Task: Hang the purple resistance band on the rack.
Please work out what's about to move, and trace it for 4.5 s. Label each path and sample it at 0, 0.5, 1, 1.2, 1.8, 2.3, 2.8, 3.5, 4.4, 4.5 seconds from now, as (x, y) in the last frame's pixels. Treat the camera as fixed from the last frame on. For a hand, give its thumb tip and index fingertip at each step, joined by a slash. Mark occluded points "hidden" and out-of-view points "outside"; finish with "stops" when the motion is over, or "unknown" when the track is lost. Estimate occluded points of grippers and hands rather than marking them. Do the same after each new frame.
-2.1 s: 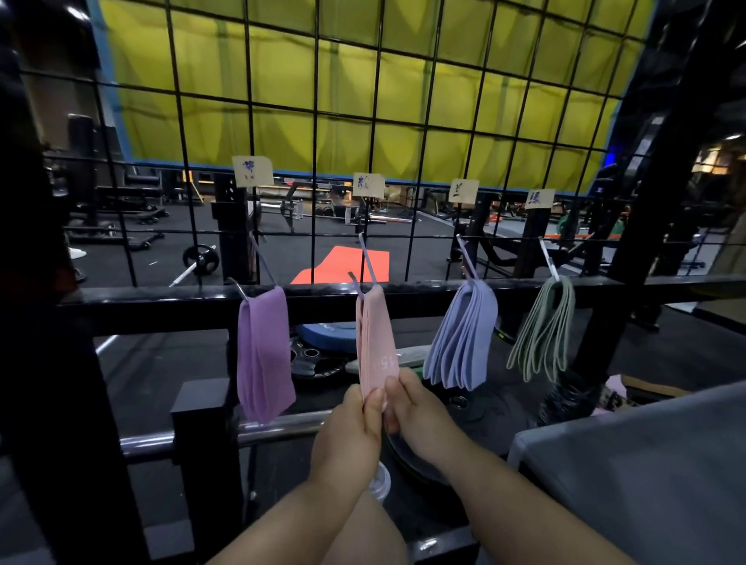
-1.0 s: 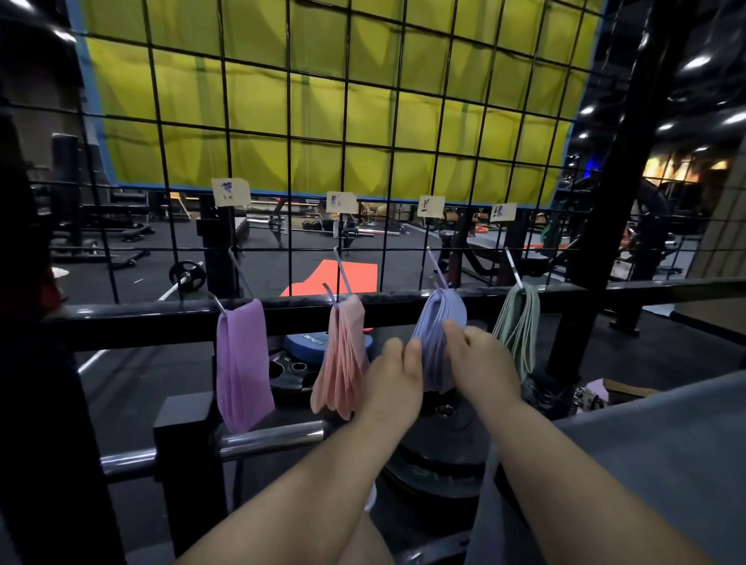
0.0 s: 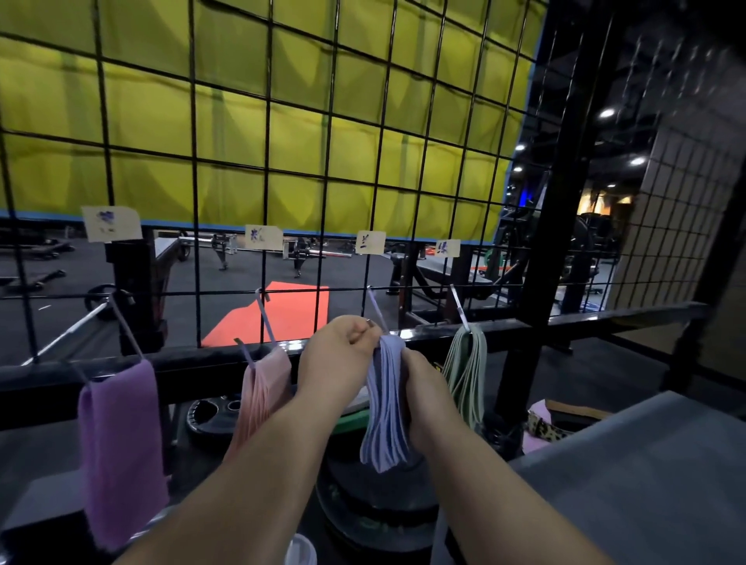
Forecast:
lavender-blue resistance band bunch: (387, 400) (393, 402) (389, 385) (390, 392) (397, 402) (377, 405) (384, 399) (363, 399) (366, 395) (370, 396)
left hand: (374, 325)/(381, 337) (363, 326)/(378, 332) (364, 313)/(377, 315) (357, 315)/(367, 319) (367, 338)/(376, 324) (361, 319)/(376, 325) (364, 333)/(373, 329) (364, 344)/(372, 326) (354, 346)/(369, 323) (353, 346)/(362, 321)
right hand: (393, 358)/(385, 370) (385, 340)/(367, 356) (433, 326)/(433, 344) (380, 332)/(364, 343) (386, 334)/(361, 350) (369, 357)/(380, 342) (372, 355)/(376, 339) (380, 345)/(372, 333) (375, 336)/(376, 330) (375, 339)/(374, 333)

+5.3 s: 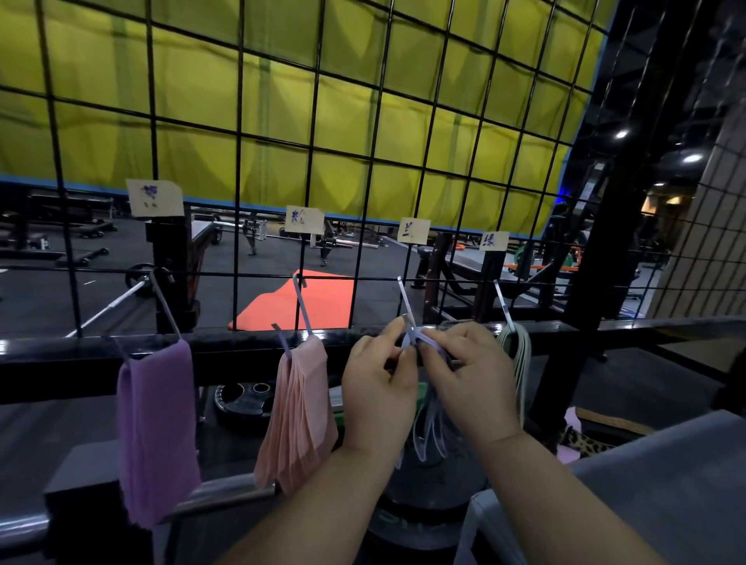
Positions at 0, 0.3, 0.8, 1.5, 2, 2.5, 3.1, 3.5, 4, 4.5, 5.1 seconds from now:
lavender-blue resistance band bunch: (423, 398) (415, 398) (417, 400) (419, 387) (437, 396) (421, 399) (416, 398) (442, 386) (426, 407) (424, 409) (419, 374)
left hand: (403, 345)/(402, 313) (409, 325)/(421, 324) (402, 326)/(416, 330) (408, 335)/(417, 325) (412, 337)/(421, 315) (405, 313)/(423, 326) (408, 308)/(425, 324) (395, 303)/(410, 319) (412, 314)/(416, 319) (417, 341)/(410, 322) (425, 380)/(411, 358)
right hand: (422, 340)/(417, 330) (436, 342)/(415, 363) (414, 326)/(414, 351) (417, 315)/(416, 337) (417, 336)/(408, 347) (421, 328)/(414, 337) (430, 330)/(398, 338) (424, 316)/(420, 342) (421, 336)/(400, 348) (425, 347)/(408, 366) (425, 365)/(411, 369)

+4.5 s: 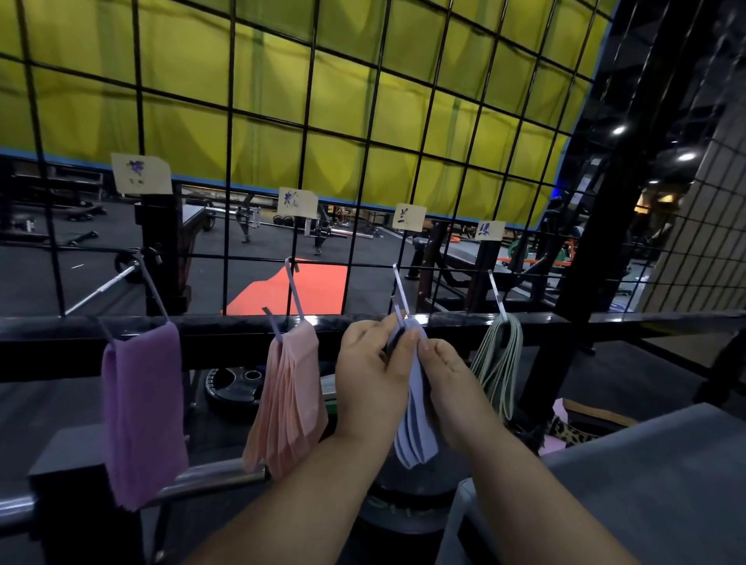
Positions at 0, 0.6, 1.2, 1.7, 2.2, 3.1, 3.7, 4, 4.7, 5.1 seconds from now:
lavender-blue resistance band bunch: (415, 396) (411, 361) (403, 369) (404, 376) (402, 380) (376, 367) stops
green resistance band bunch: (498, 365) (498, 365) (498, 365) (498, 365) (498, 365) (498, 365) (550, 358) (549, 354) (526, 344) (525, 360)
left hand: (409, 328)/(404, 309) (417, 367)/(403, 345) (416, 402)/(383, 372) (406, 425)/(390, 409) (399, 430)/(392, 440) (493, 359)/(494, 376) (489, 313)/(470, 287) (502, 307)/(511, 320) (485, 296)/(493, 299) (485, 316)/(497, 306)
right hand: (418, 335)/(400, 354) (417, 353)/(403, 357) (416, 392)/(393, 395) (411, 411)/(394, 417) (416, 416)/(398, 432) (550, 358)/(534, 385) (523, 314)/(515, 327) (521, 313)/(498, 321) (504, 301)/(487, 309) (507, 316)/(496, 331)

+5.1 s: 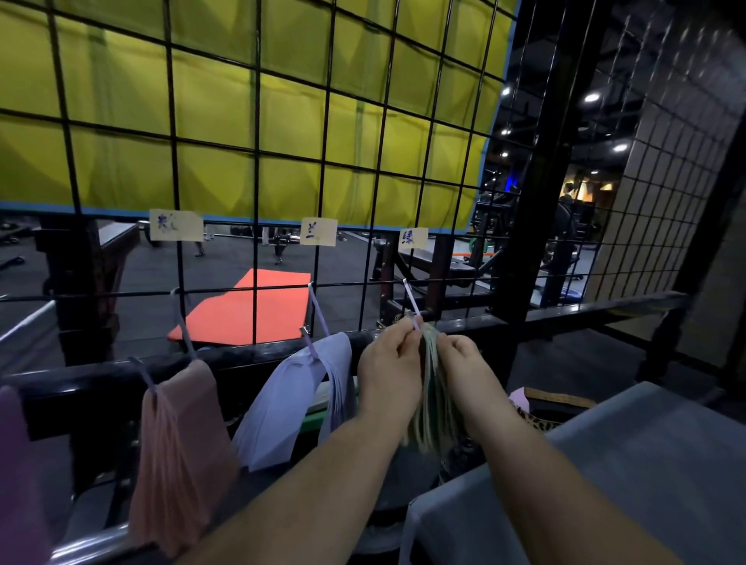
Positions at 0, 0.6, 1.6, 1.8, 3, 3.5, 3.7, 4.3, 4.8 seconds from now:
lavender-blue resistance band bunch: (294, 398) (294, 398) (294, 398) (294, 398) (327, 384) (340, 389) (347, 396) (343, 402) (348, 403)
green resistance band bunch: (432, 388) (436, 389) (434, 394) (434, 392) (392, 415) stops
left hand: (412, 330)/(425, 318) (411, 335)/(420, 318) (435, 346)/(423, 323) (429, 354)/(417, 329) (291, 402)/(297, 378) (300, 359)/(303, 323) (307, 360)/(320, 335) (314, 360)/(326, 335) (319, 344)/(324, 319)
right hand: (436, 327)/(428, 343) (431, 323)/(411, 342) (434, 332)/(424, 347) (437, 350)/(421, 355) (373, 376)/(375, 363) (323, 376)/(331, 347) (336, 356)/(331, 353) (331, 342)/(339, 363) (333, 329)/(343, 362)

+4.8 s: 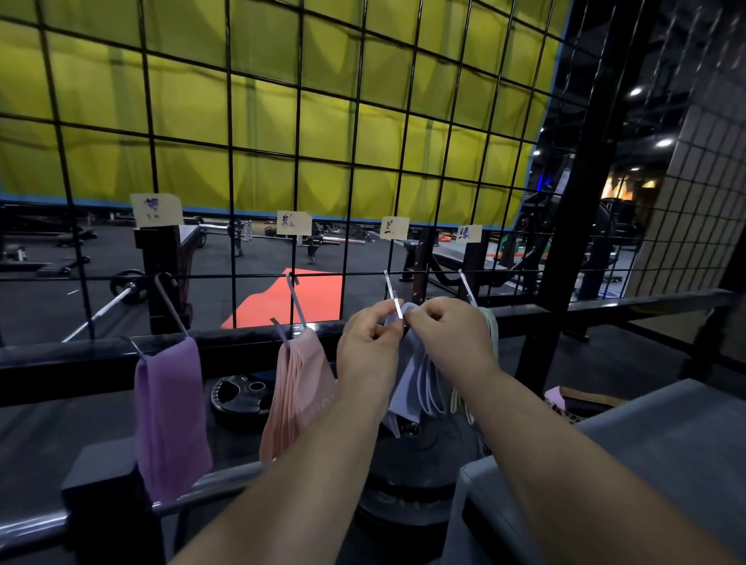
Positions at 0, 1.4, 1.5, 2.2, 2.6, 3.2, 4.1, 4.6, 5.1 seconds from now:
lavender-blue resistance band bunch: (413, 373) (402, 384) (406, 384) (402, 383) (398, 360) (396, 369) (393, 373) (377, 372) (377, 372)
left hand: (399, 318)/(408, 296) (394, 327)/(391, 311) (392, 327)/(389, 311) (393, 329)/(395, 312) (397, 367)/(383, 330) (409, 412)/(370, 372) (389, 423)/(377, 393) (391, 440)/(383, 432) (404, 442)/(402, 435)
right hand: (409, 306)/(418, 333) (410, 335)/(404, 344) (406, 334)/(409, 327) (405, 332)/(397, 317) (407, 359)/(394, 353) (406, 389)/(383, 386) (412, 409)/(392, 405) (428, 411)/(414, 407) (439, 411)/(424, 413)

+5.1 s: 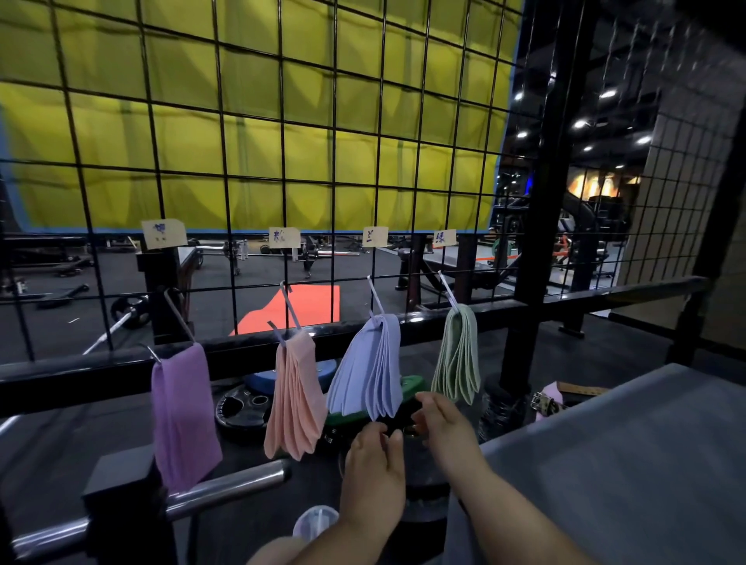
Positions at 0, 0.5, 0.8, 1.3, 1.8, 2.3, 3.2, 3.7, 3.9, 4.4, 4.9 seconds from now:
lavender-blue resistance band bunch: (368, 368) (368, 368) (368, 368) (368, 368) (368, 368) (368, 368) (385, 356) (381, 370) (384, 375) (385, 376) (388, 370)
green resistance band bunch: (457, 355) (457, 355) (460, 347) (466, 342) (458, 345) stops
left hand: (395, 429)/(393, 423) (447, 403)/(448, 415) (472, 382)/(478, 399) (449, 319)/(435, 298) (442, 319)/(449, 302) (440, 316)/(442, 299) (362, 328)/(356, 309) (363, 330)/(367, 307) (364, 323)/(368, 305) (368, 321)/(373, 304) (364, 316)/(370, 305)
right hand: (426, 398)/(412, 402) (469, 362)/(454, 375) (488, 333)/(473, 347) (477, 311)/(470, 298) (461, 315)/(451, 307) (460, 312)/(454, 302) (412, 314)/(402, 304) (390, 318)/(381, 318) (388, 316)/(379, 328) (388, 316)/(377, 329) (384, 309)/(392, 339)

